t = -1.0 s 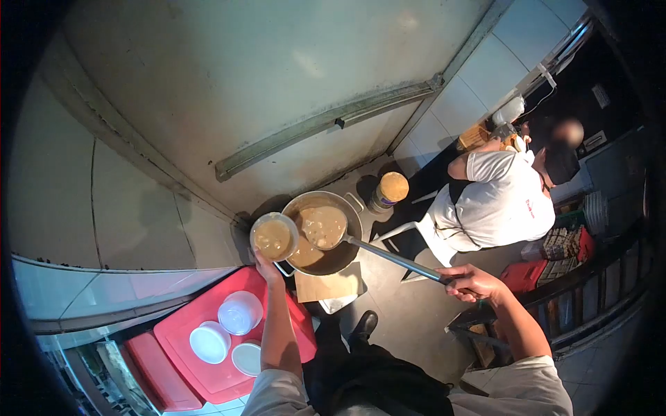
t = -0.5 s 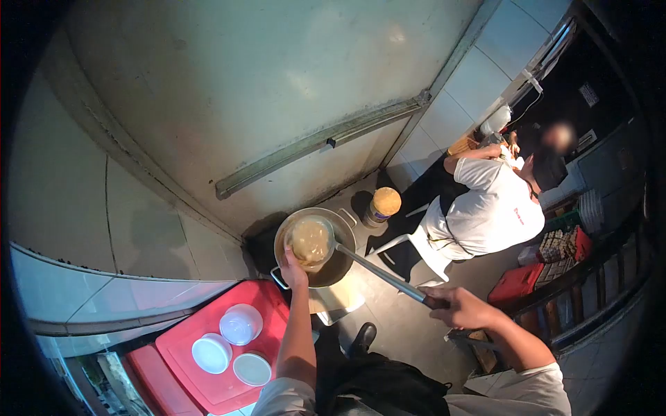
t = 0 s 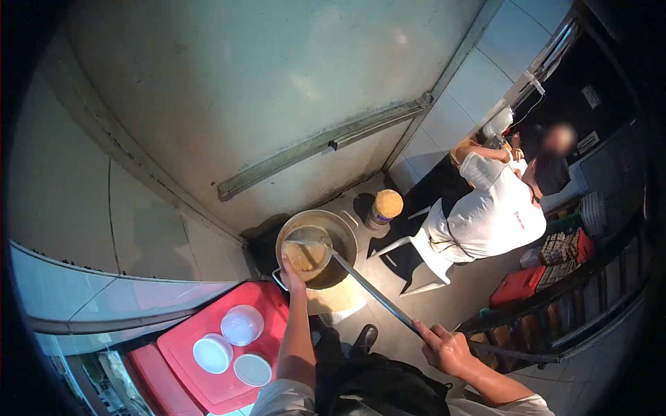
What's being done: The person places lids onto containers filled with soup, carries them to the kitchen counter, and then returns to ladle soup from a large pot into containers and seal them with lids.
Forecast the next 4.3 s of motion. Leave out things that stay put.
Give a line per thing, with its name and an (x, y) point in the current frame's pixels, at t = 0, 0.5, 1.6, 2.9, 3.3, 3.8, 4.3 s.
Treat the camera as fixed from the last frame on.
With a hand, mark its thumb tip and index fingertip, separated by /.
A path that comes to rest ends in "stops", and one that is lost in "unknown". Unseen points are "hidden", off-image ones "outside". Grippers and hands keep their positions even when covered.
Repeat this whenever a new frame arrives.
long-handled metal ladle: (352, 270) (358, 258) (339, 264) (343, 272) (356, 259) (356, 259) (351, 273)
round clear plastic soup container: (306, 254) (292, 246) (275, 255) (265, 255) (279, 254) (308, 255) (306, 255)
left hand: (282, 256)/(289, 256) (271, 254)/(281, 249) (255, 266)/(263, 262) (245, 269)/(253, 262) (258, 265)/(265, 260) (288, 254)/(291, 255) (284, 258)/(288, 254)
right hand: (429, 347)/(419, 322) (440, 333)/(427, 315) (366, 281)/(367, 279) (404, 293)/(394, 287) (442, 300)/(431, 289) (437, 321)/(427, 302) (430, 350)/(423, 327)

